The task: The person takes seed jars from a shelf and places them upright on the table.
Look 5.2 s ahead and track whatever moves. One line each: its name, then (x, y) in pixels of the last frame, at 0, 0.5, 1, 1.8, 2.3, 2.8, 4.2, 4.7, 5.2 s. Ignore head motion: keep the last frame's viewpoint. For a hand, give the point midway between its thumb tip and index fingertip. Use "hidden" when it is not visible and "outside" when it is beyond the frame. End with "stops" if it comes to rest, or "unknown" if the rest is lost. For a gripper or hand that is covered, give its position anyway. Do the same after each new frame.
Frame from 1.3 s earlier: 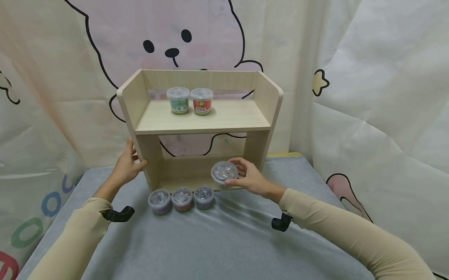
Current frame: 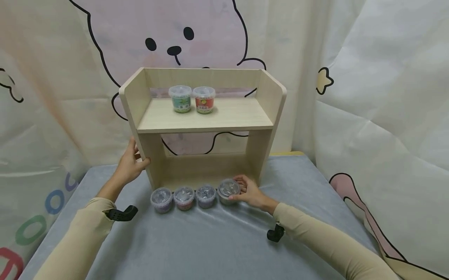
right hand: (234, 189) (234, 192) (240, 183) (231, 161) (221, 144) (215, 124) (210, 89) (208, 89) (206, 93)

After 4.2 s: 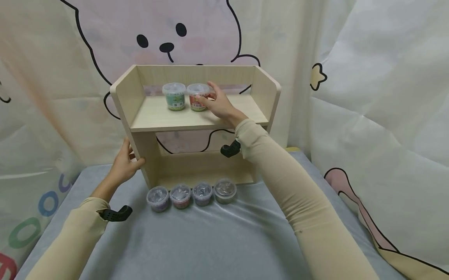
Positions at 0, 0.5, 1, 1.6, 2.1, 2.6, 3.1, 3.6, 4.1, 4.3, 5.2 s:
seed jar with red label: (199, 97) (198, 98) (198, 99) (203, 102) (215, 110) (225, 127) (234, 145) (243, 161) (247, 174) (249, 178) (249, 189)
right hand: (204, 86) (202, 87) (200, 91) (206, 93) (218, 104) (226, 121) (238, 144) (246, 160) (250, 173) (252, 177) (253, 187)

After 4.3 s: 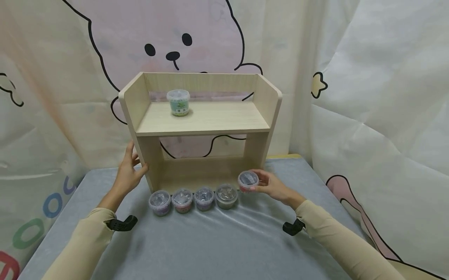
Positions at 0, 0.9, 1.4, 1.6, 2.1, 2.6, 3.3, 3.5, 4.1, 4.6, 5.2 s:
seed jar with red label: (248, 182) (248, 193) stops
right hand: (252, 181) (254, 191) (257, 183) (257, 179) (252, 169) (240, 155) (205, 115) (201, 107) (189, 94) (184, 94) (182, 94)

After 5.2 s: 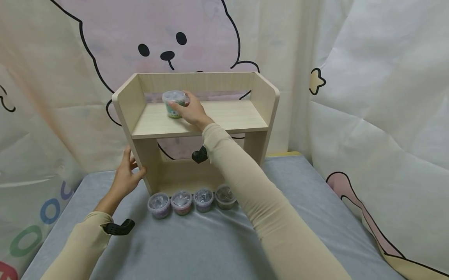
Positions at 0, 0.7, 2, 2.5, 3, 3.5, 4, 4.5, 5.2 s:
seed jar with green label: (175, 104) (176, 109) (217, 135) (233, 143) (246, 151) (258, 163) (272, 167) (274, 176) (274, 189)
right hand: (178, 95) (177, 100) (220, 130) (237, 140) (250, 148) (263, 160) (276, 162) (280, 172) (278, 185)

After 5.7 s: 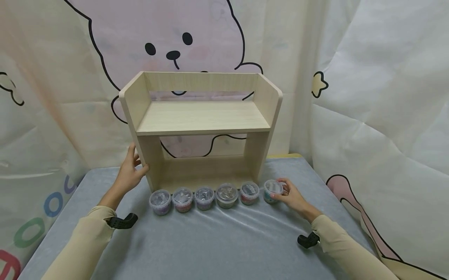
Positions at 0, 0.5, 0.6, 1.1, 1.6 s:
left hand: (146, 151) (146, 151) (146, 152) (145, 153) (142, 160)
right hand: (277, 189) (278, 189) (278, 189) (280, 185) (288, 176)

